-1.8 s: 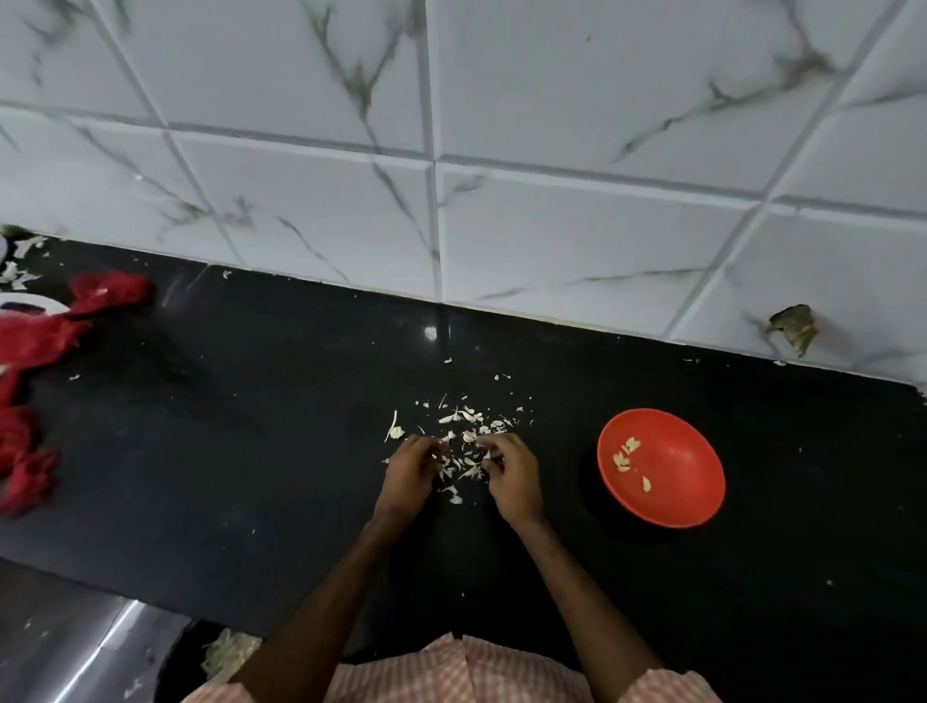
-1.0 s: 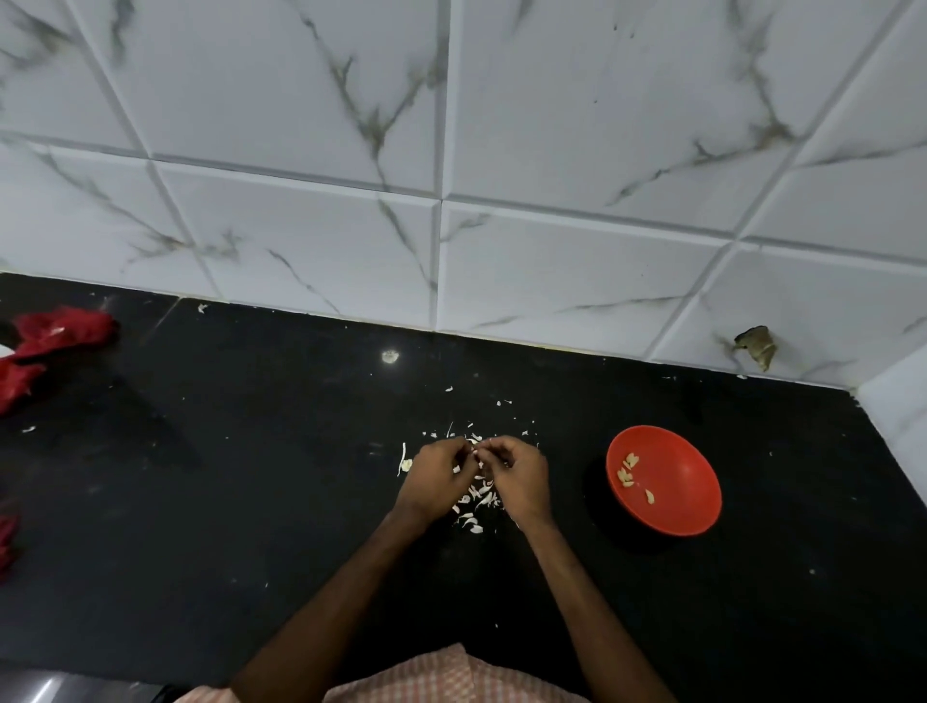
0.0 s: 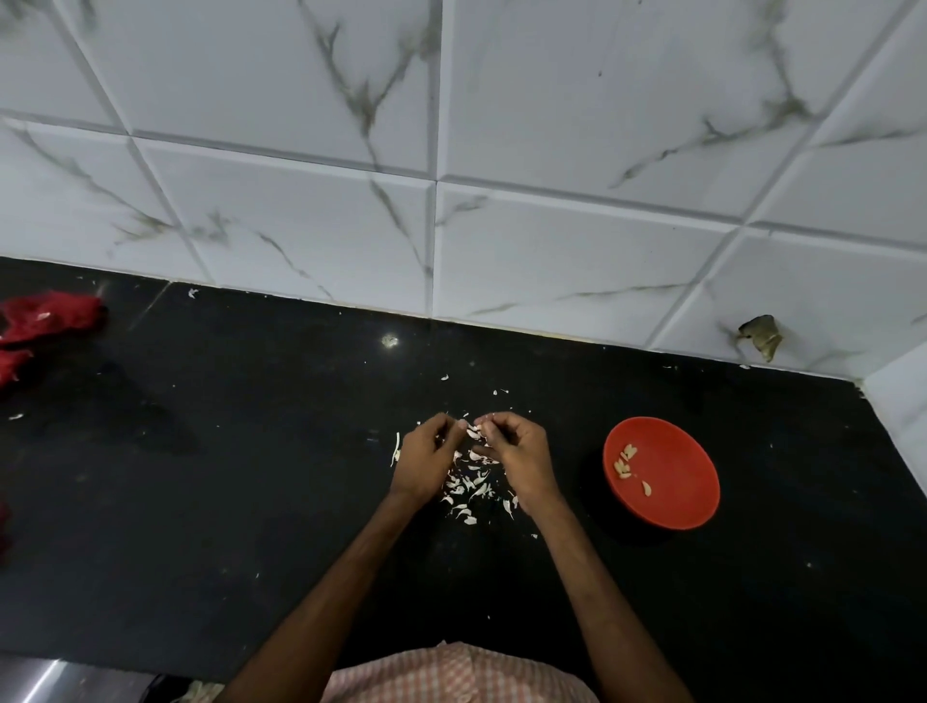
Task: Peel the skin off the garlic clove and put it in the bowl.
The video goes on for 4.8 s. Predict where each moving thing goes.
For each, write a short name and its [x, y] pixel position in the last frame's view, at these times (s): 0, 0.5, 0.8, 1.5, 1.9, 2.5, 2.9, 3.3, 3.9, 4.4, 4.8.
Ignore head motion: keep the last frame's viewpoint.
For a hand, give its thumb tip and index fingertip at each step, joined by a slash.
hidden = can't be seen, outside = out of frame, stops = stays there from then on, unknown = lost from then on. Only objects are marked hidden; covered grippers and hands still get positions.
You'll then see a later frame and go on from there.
garlic clove: [472, 429] [471, 428] [474, 427] [468, 424] [464, 423] [468, 420] hidden hidden hidden hidden [505, 427]
left hand: [463, 424]/[464, 443] [476, 432]/[470, 440] [469, 429]/[479, 443] [477, 426]/[482, 443] [460, 411]/[463, 441] [464, 411]/[470, 436] [473, 407]/[474, 433] [474, 416]/[471, 421] [469, 413]/[468, 434] [493, 428]/[504, 434] [511, 435]/[507, 421]
right hand: [485, 427]/[478, 424] [481, 427]/[478, 427] [485, 430]/[479, 426] [485, 412]/[494, 439] [474, 420]/[471, 429] [471, 420]/[472, 420] [481, 403]/[475, 432] [485, 404]/[479, 436] [477, 412]/[474, 424] [551, 399]/[500, 380] [544, 381]/[501, 369]

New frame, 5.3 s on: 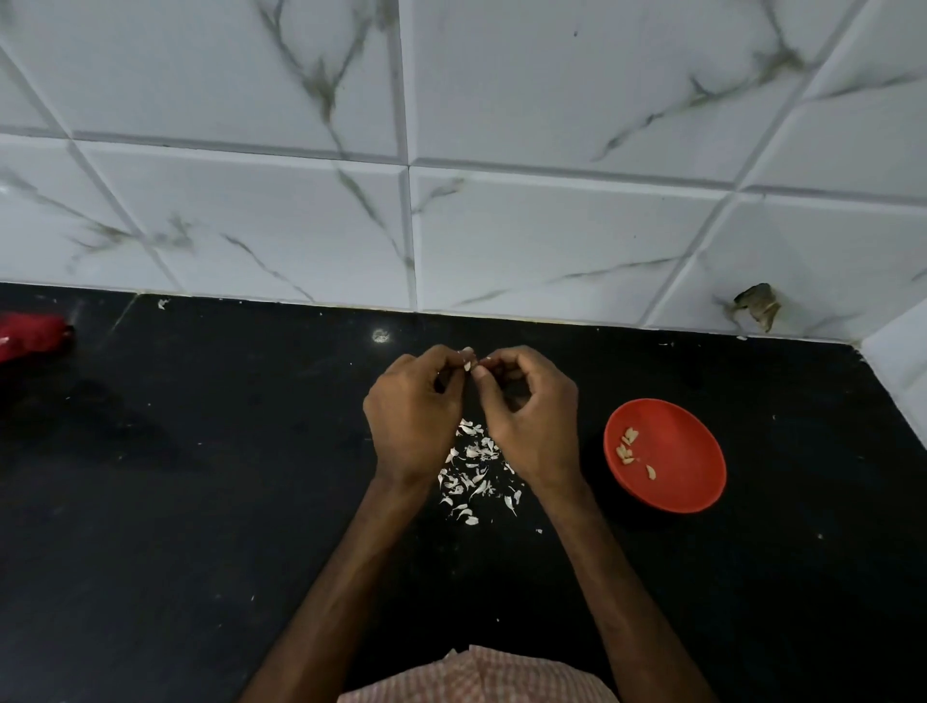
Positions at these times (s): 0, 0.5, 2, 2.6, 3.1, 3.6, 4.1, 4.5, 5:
garlic clove: [468, 365] [485, 348] [490, 337] [488, 336] [474, 342] [473, 393] [628, 444] hidden hidden
left hand: [464, 362]/[464, 358] [478, 357]/[486, 340] [483, 346]/[488, 334] [478, 347]/[484, 332] [472, 354]/[471, 336] [474, 398]/[471, 392] [624, 431]/[631, 427] [625, 427]/[634, 432] [467, 502]/[469, 471]
right hand: [479, 372]/[483, 368] [487, 352]/[492, 349] [495, 343]/[497, 345] [493, 341]/[491, 344] [508, 354]/[513, 383] [527, 445]/[502, 424] [636, 417]/[611, 403] [675, 424]/[651, 427] [525, 489]/[513, 451]

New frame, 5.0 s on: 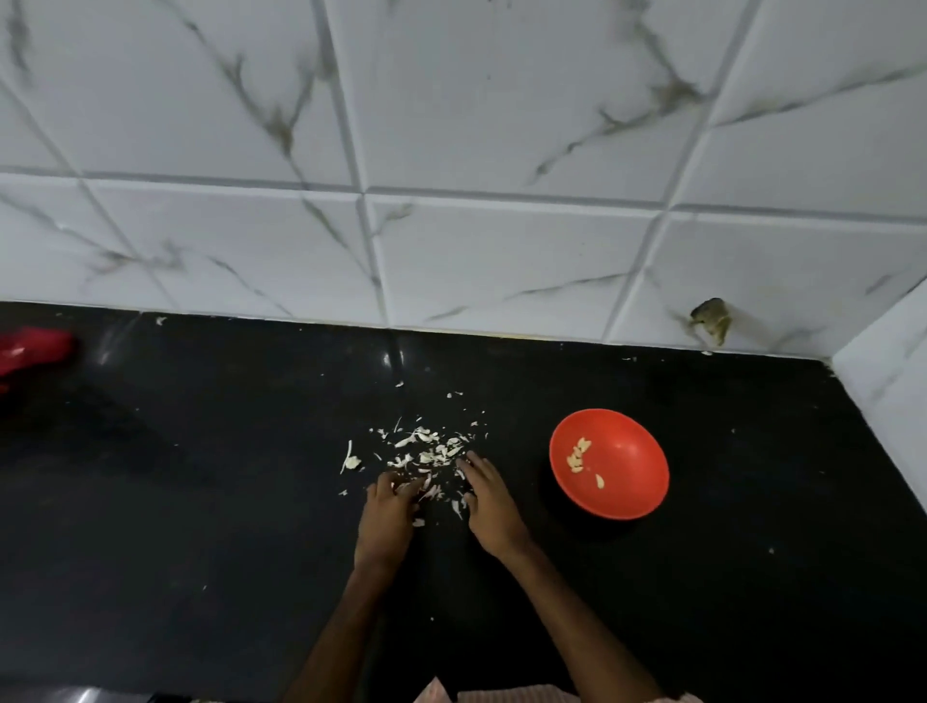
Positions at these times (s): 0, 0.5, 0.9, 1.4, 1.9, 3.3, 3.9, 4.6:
garlic clove: hidden hidden hidden [417, 463] [424, 453] [412, 434] [417, 438] [418, 441]
left hand: [414, 505]/[419, 476] [406, 475]/[403, 471] [395, 464]/[400, 458] [416, 464]/[415, 479] [422, 456]/[423, 471] [408, 438]/[406, 455] [410, 434]/[409, 449] [410, 433]/[414, 449]
right hand: [470, 494]/[461, 458] [466, 475]/[448, 437] [467, 470]/[457, 458] [428, 464]/[424, 453] [424, 459]/[440, 450] [418, 436]/[415, 435] stops

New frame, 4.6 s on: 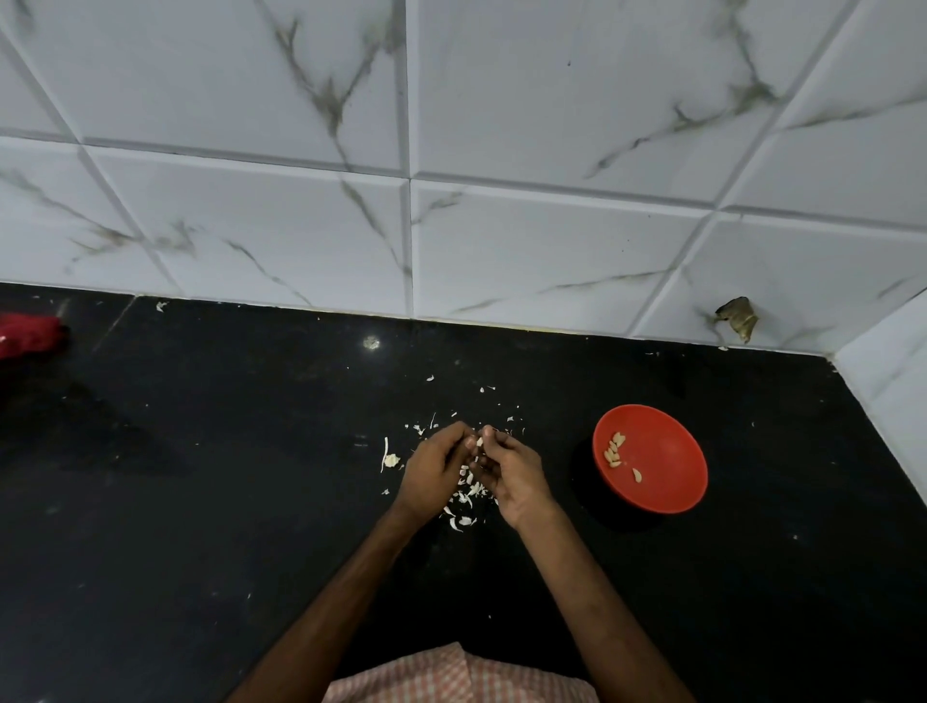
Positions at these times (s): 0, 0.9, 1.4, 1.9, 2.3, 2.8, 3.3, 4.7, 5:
garlic clove: [479, 441] [468, 429] [463, 429] [468, 429] [458, 425] [492, 418] [495, 413] [470, 425] [466, 430]
left hand: [474, 434]/[474, 450] [462, 424]/[467, 444] [457, 427]/[462, 446] [458, 426]/[463, 449] [447, 424]/[456, 441] [450, 426]/[458, 446] [466, 440]/[441, 463] [467, 432]/[473, 425] [462, 435]/[466, 434]
right hand: [480, 432]/[476, 434] [477, 430]/[476, 424] [470, 434]/[466, 430] [475, 426]/[470, 428] [465, 428]/[462, 435] [493, 420]/[491, 417] [497, 420]/[491, 415] [477, 430]/[478, 432] [470, 431]/[474, 430]

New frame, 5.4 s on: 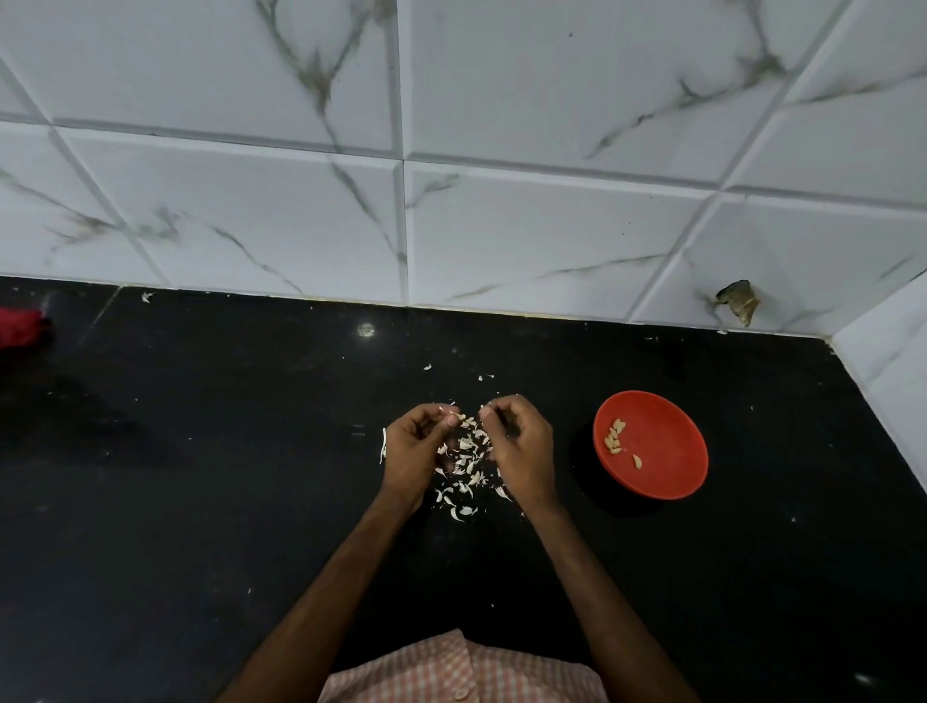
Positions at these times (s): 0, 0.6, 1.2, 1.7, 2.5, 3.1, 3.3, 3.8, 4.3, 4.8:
garlic clove: [456, 415] [462, 409] [569, 435] [651, 455] hidden hidden hidden hidden hidden hidden
garlic clove: hidden hidden hidden hidden hidden hidden [438, 429] [464, 412] [487, 389] [482, 369]
left hand: [454, 421]/[456, 416] [455, 415]/[454, 409] [541, 439]/[549, 410] [557, 421]/[572, 427] [450, 504]/[452, 475] [394, 414]/[397, 413] [412, 437]/[414, 441] [459, 420]/[454, 435] [475, 390]/[482, 414] [479, 368]/[480, 393]
right hand: [483, 409]/[484, 417] [496, 400]/[482, 391] [584, 419]/[540, 404] [693, 430]/[653, 422] [478, 490]/[470, 452] [446, 439]/[439, 425] [445, 433]/[441, 429] [471, 415]/[464, 412] [490, 388]/[487, 381] [487, 370]/[482, 365]

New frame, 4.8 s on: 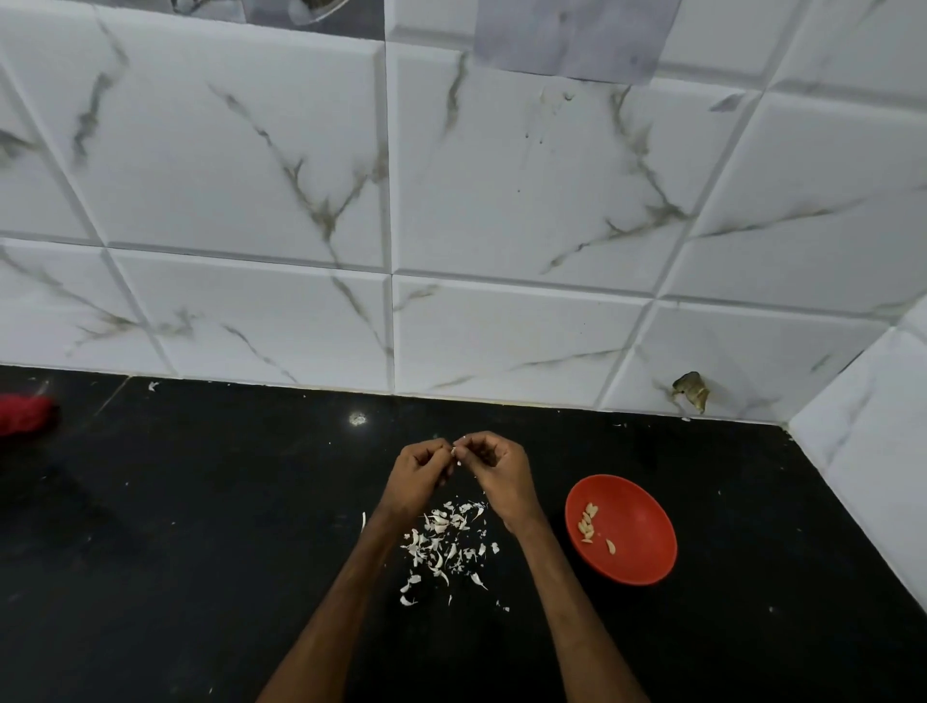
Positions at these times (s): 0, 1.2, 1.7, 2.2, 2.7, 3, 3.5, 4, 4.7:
garlic clove: [453, 451] [433, 450] [458, 434] [455, 431] [456, 425] [458, 429] [469, 433] [458, 421] [454, 419]
left hand: [451, 450]/[450, 473] [427, 439]/[434, 471] [453, 430]/[451, 456] [450, 426]/[447, 454] [449, 420]/[443, 447] [453, 422]/[448, 450] [464, 426]/[459, 454] [448, 418]/[445, 445] [446, 420]/[446, 445]
right hand: [457, 452]/[453, 447] [470, 436]/[463, 437] [467, 428]/[462, 431] [464, 426]/[461, 427] [462, 428]/[460, 421] [466, 423]/[460, 426] [470, 414]/[459, 444] [461, 415]/[456, 420] [461, 418]/[457, 413]

